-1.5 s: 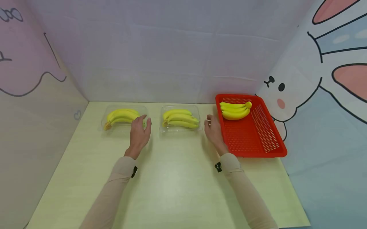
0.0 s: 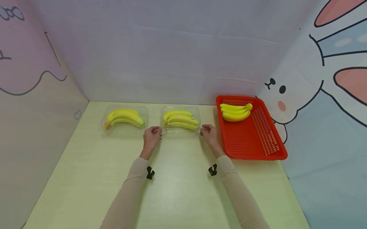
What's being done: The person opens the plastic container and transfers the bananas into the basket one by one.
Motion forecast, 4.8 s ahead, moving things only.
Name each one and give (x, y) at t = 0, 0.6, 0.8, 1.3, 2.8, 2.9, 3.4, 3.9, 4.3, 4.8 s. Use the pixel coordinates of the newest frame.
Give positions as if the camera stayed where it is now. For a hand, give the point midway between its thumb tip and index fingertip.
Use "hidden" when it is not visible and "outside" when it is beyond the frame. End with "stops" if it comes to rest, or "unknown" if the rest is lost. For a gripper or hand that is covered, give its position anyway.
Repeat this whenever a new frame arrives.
clear plastic clamshell container: (181, 121) (181, 121) (181, 122) (181, 125) (183, 136) (183, 137) (184, 142) (184, 146) stops
bunch of yellow bananas: (181, 120) (181, 120) (181, 120) (181, 123) (183, 134) (183, 135) (184, 139) (184, 143) stops
left hand: (160, 128) (161, 130) (160, 131) (160, 134) (160, 147) (160, 148) (161, 152) (161, 156) stops
right hand: (201, 128) (200, 129) (201, 130) (201, 133) (204, 147) (204, 148) (206, 153) (207, 158) stops

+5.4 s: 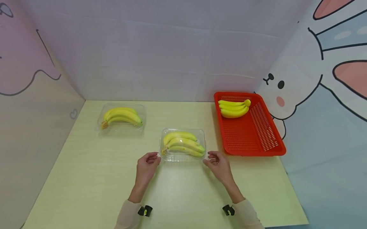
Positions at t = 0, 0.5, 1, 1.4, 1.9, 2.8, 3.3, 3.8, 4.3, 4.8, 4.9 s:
left hand: (159, 156) (159, 157) (159, 157) (159, 157) (159, 157) (159, 157) (159, 156) (158, 156) (158, 154) (155, 150) (154, 150)

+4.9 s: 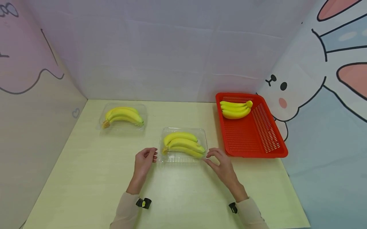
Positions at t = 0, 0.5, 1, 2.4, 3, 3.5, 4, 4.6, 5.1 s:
left hand: (155, 150) (157, 144) (159, 139) (161, 137) stops
right hand: (205, 160) (206, 159) (205, 157) (207, 134) (208, 122) (208, 115) (207, 113) (205, 112) (204, 113)

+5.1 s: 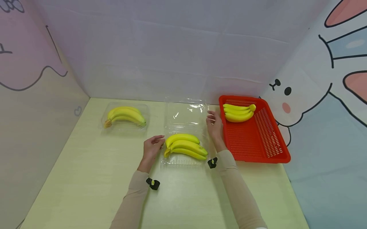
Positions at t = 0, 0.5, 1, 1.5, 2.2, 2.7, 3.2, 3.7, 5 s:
right hand: (207, 115) (206, 117) (206, 119) (204, 125) (201, 125) (196, 126) (191, 130) (186, 134) (169, 152)

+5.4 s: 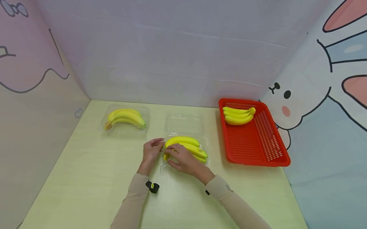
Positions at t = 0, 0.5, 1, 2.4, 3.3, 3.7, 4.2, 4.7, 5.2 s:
bunch of yellow bananas: (186, 148) (186, 148) (186, 148) (185, 145) (191, 136) (194, 134) (200, 129) (210, 124) (221, 121)
right hand: (165, 158) (164, 158) (163, 158) (181, 139) (198, 125) (206, 122) (218, 118) (233, 116) (247, 115)

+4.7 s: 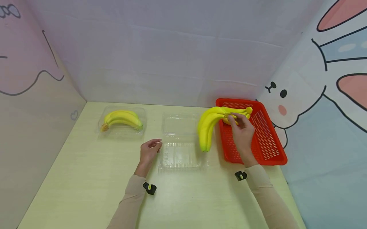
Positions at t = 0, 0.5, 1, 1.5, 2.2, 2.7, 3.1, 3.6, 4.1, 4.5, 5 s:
bunch of yellow bananas: (207, 124) (218, 121) (230, 122) (241, 124) (240, 134) (238, 137) (236, 138) stops
right hand: (229, 116) (243, 115) (258, 117) (268, 122) (265, 131) (260, 133) (259, 134) (258, 139) (255, 142) (250, 140) (241, 137)

